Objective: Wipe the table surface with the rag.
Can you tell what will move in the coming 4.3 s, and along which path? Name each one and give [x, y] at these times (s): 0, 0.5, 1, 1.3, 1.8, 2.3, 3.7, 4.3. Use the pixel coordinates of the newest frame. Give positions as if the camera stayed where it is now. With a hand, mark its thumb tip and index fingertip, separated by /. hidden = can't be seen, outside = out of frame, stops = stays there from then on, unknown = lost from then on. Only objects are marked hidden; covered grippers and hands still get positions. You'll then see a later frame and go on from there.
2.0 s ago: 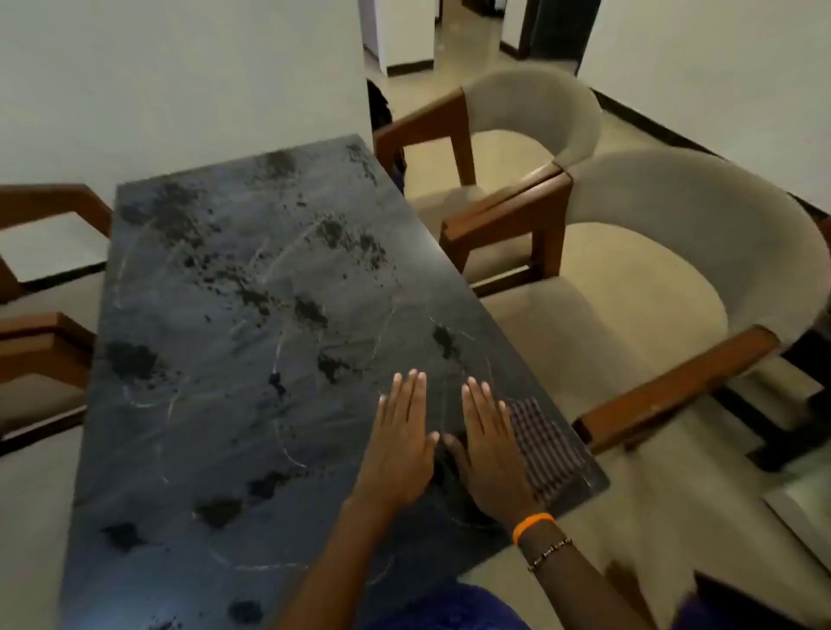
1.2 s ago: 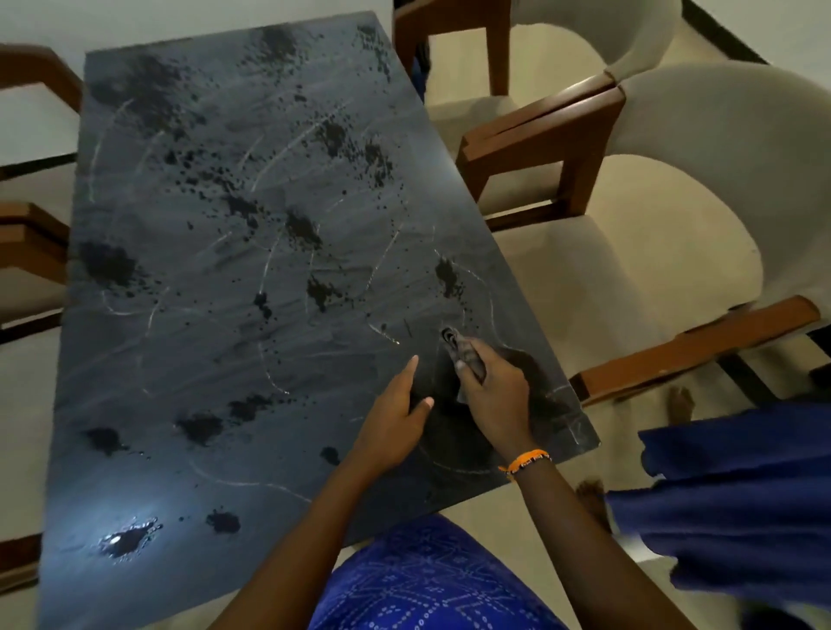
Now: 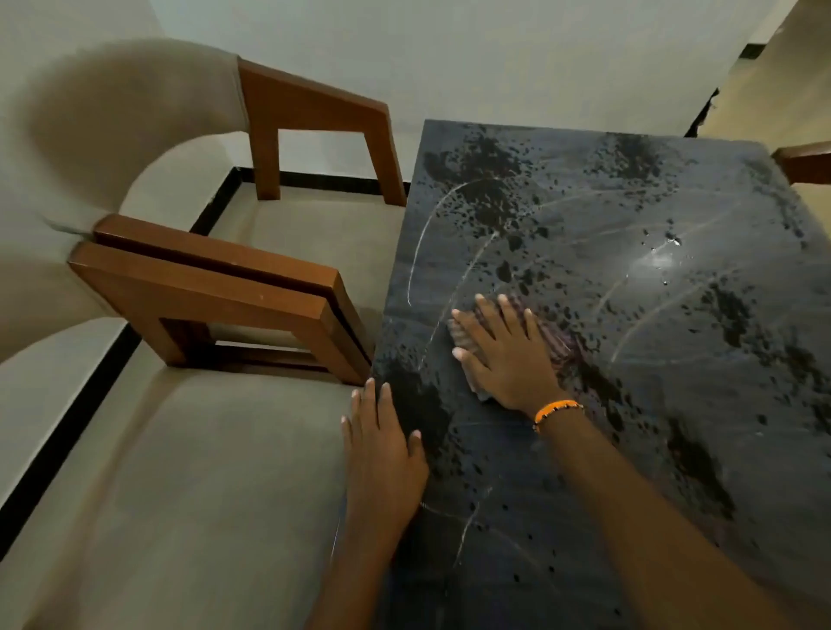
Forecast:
folded checkered rag: [514, 348] [528, 312] [455, 288] [454, 292] [642, 319] [587, 330] outside [743, 396]
left hand: [413, 418]/[379, 371] [457, 397]/[407, 350] [473, 419]/[407, 350] [481, 422]/[410, 351] [460, 397]/[406, 352] [588, 384]/[640, 410] [705, 475]/[637, 379] [702, 500]/[628, 400]
right hand: [453, 350]/[459, 322] [483, 307]/[489, 276] [420, 285]/[435, 256] [423, 290]/[425, 266] [603, 301]/[630, 287] [534, 321]/[545, 294] outside [656, 401]/[646, 356]

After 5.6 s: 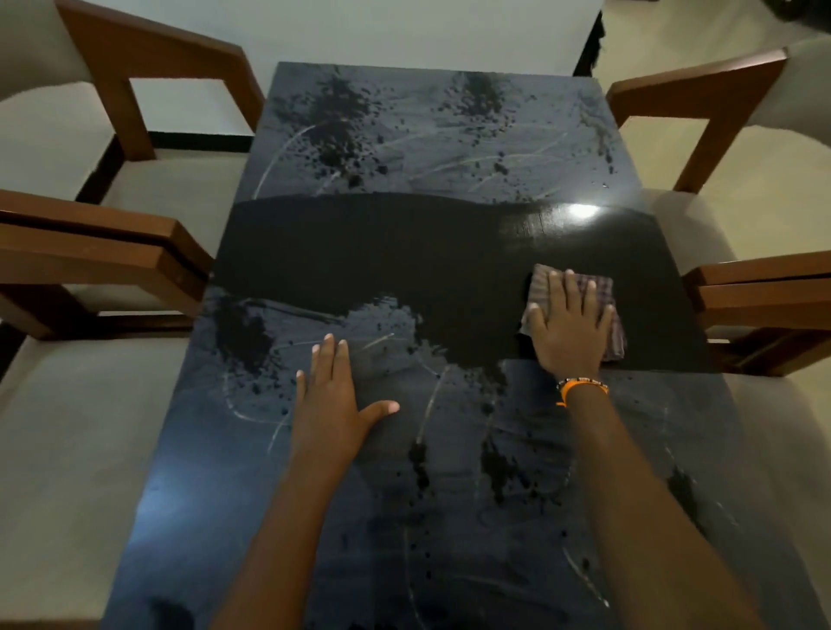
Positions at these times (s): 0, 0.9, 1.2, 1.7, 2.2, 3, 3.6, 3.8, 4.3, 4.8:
folded checkered rag: [573, 312] [399, 305] [326, 301] [221, 290] [317, 343] [257, 377] [580, 394] [433, 357] [676, 388] [506, 375]
left hand: [395, 393]/[338, 333] [207, 390]/[184, 369] [193, 391]/[172, 359] [172, 417]/[166, 382] [190, 436]/[159, 400] [165, 410]/[163, 399] [375, 497]/[337, 414] [406, 499]/[358, 413] [541, 538]/[489, 432] [537, 551]/[490, 439]
right hand: [535, 308]/[555, 276] [361, 309]/[385, 273] [284, 304]/[311, 265] [180, 311]/[185, 268] [276, 361]/[294, 311] [215, 411]/[223, 360] [537, 381]/[572, 348] [395, 363]/[414, 318] [639, 389]/[648, 347] [474, 400]/[473, 350]

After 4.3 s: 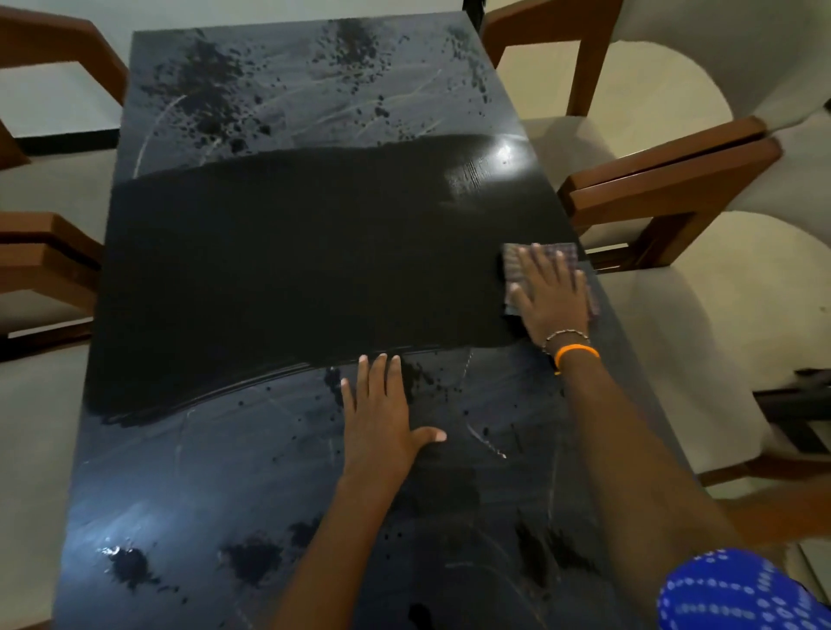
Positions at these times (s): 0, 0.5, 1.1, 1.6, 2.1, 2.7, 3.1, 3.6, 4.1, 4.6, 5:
folded checkered rag: [547, 279] [404, 298] [552, 220] [628, 374] [583, 280] [496, 344] [404, 366] [439, 368] [222, 414] [312, 405] [119, 405]
left hand: [445, 420]/[390, 346] [446, 433]/[395, 353] [502, 443]/[454, 359] [502, 450]/[456, 362] [499, 454]/[455, 364] [458, 460]/[388, 382] [367, 495]/[293, 421] [310, 480]/[245, 432] [172, 538]/[105, 497] [111, 548]/[53, 513] [42, 573]/[77, 539]
right hand: [516, 286]/[524, 251] [378, 324]/[371, 282] [524, 222]/[532, 190] [599, 375]/[605, 338] [552, 286]/[562, 248] [459, 360]/[465, 315] [375, 397]/[372, 353] [389, 380]/[408, 327] [181, 448]/[173, 394] [258, 418]/[287, 359] [69, 451]/[68, 400]

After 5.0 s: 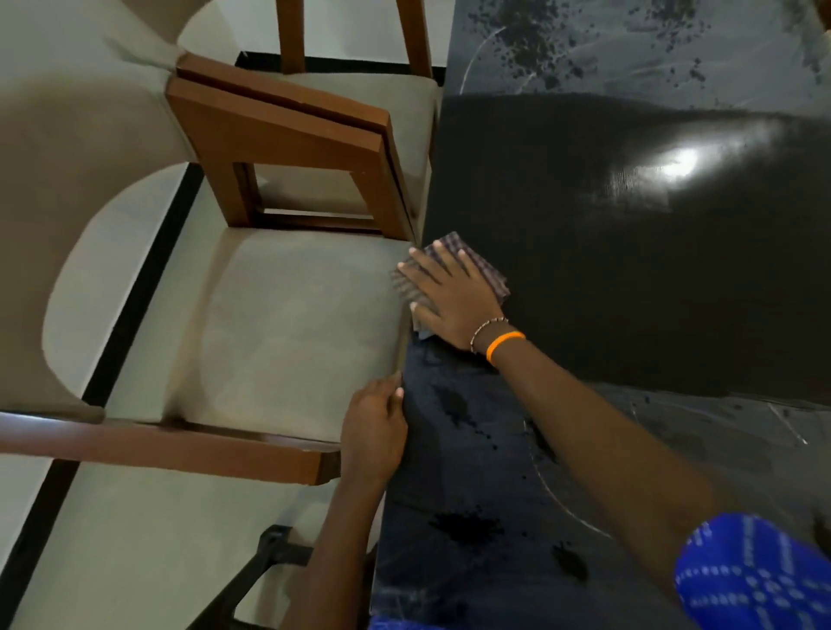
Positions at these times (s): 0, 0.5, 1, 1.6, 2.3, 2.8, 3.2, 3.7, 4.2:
folded checkered rag: [451, 279] [446, 285] [506, 359] [470, 386] [688, 412] [534, 407] outside [692, 411] outside
left hand: [393, 386]/[407, 372] [385, 404]/[403, 389] [401, 412]/[402, 398] [386, 424]/[397, 408] [391, 437]/[393, 418] [492, 459]/[494, 413] [630, 491]/[617, 436] [634, 498]/[621, 438] [710, 507]/[696, 443]
right hand: [416, 302]/[405, 264] [410, 306]/[405, 265] [472, 379]/[467, 331] [427, 401]/[430, 352] [644, 409]/[655, 365] [492, 441]/[489, 392] [825, 473]/outside [651, 421]/[654, 370] outside

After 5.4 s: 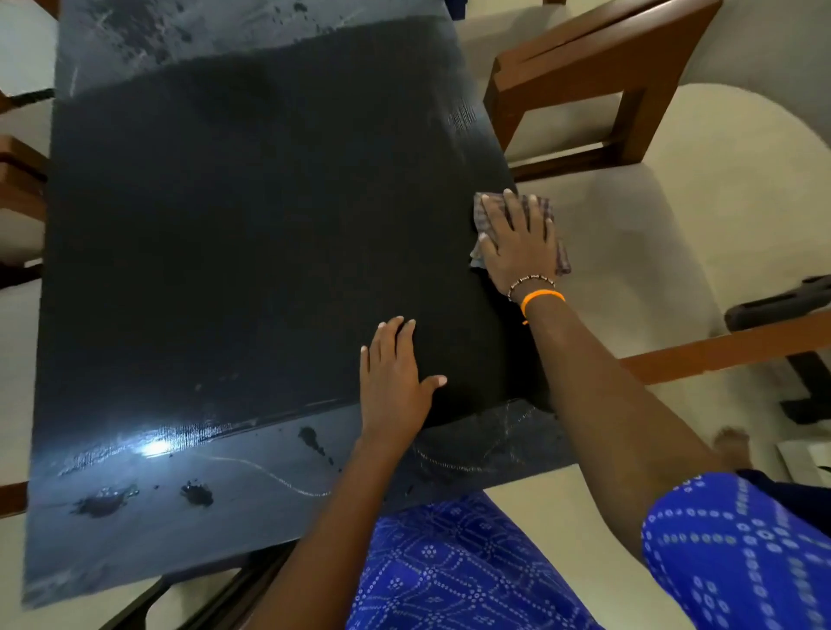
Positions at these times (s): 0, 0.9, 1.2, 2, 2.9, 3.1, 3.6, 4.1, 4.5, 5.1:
folded checkered rag: [518, 234] [534, 293] [553, 342] [368, 437] [355, 399] [296, 410] [474, 351] [233, 401] [371, 380] [71, 473]
left hand: [440, 369]/[406, 314] [444, 407]/[416, 342] [442, 435]/[415, 360] [332, 526]/[292, 428] [308, 536]/[248, 448] [278, 537]/[215, 454] [285, 521]/[217, 441] [187, 514]/[177, 461] [129, 536]/[89, 503] [34, 620]/outside
right hand: [487, 239]/[491, 200] [495, 298]/[507, 259] [516, 342]/[526, 300] [322, 470]/[318, 422] [312, 424]/[319, 373] [262, 447]/[254, 400] [435, 349]/[454, 306] [198, 437]/[190, 392] [332, 392]/[348, 341] [33, 519]/[19, 471]

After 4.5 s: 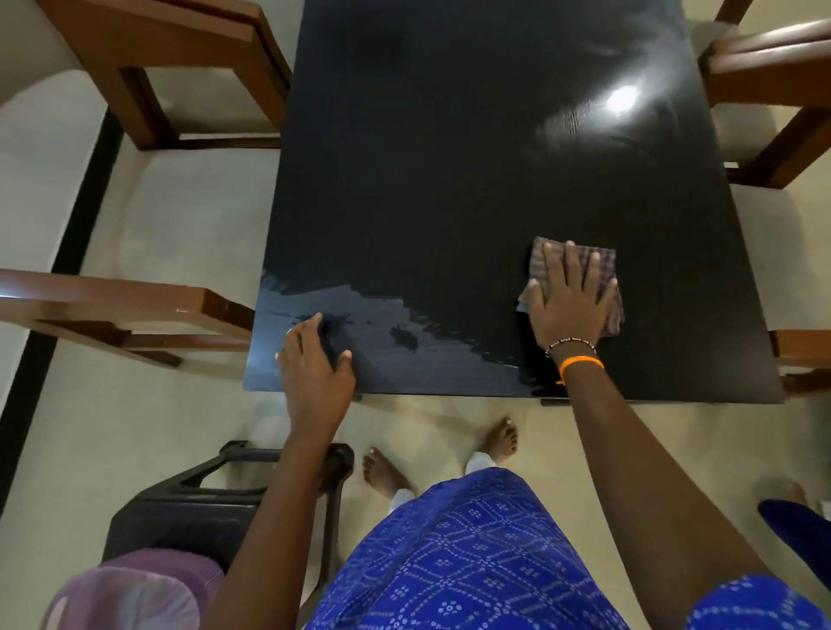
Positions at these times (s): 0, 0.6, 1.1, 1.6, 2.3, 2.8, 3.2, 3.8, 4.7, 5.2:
folded checkered rag: [571, 284] [296, 292] [443, 302] [300, 253] [294, 182] [283, 343] [428, 337] [298, 351] [750, 367] [767, 376]
left hand: [347, 353]/[318, 316] [253, 399]/[226, 352] [247, 376]/[249, 338] [236, 355]/[252, 343] [233, 345]/[255, 337] [222, 391]/[246, 382] [245, 386]/[254, 377] [243, 383]/[240, 362] [510, 397]/[516, 360] [527, 404]/[544, 367]
right hand: [534, 286]/[552, 249] [261, 319]/[255, 278] [402, 306]/[424, 264] [286, 287]/[261, 260] [260, 210]/[274, 199] [246, 389]/[243, 357] [395, 356]/[401, 310] [258, 381]/[257, 334] [717, 363]/[729, 326] [760, 373]/[805, 390]

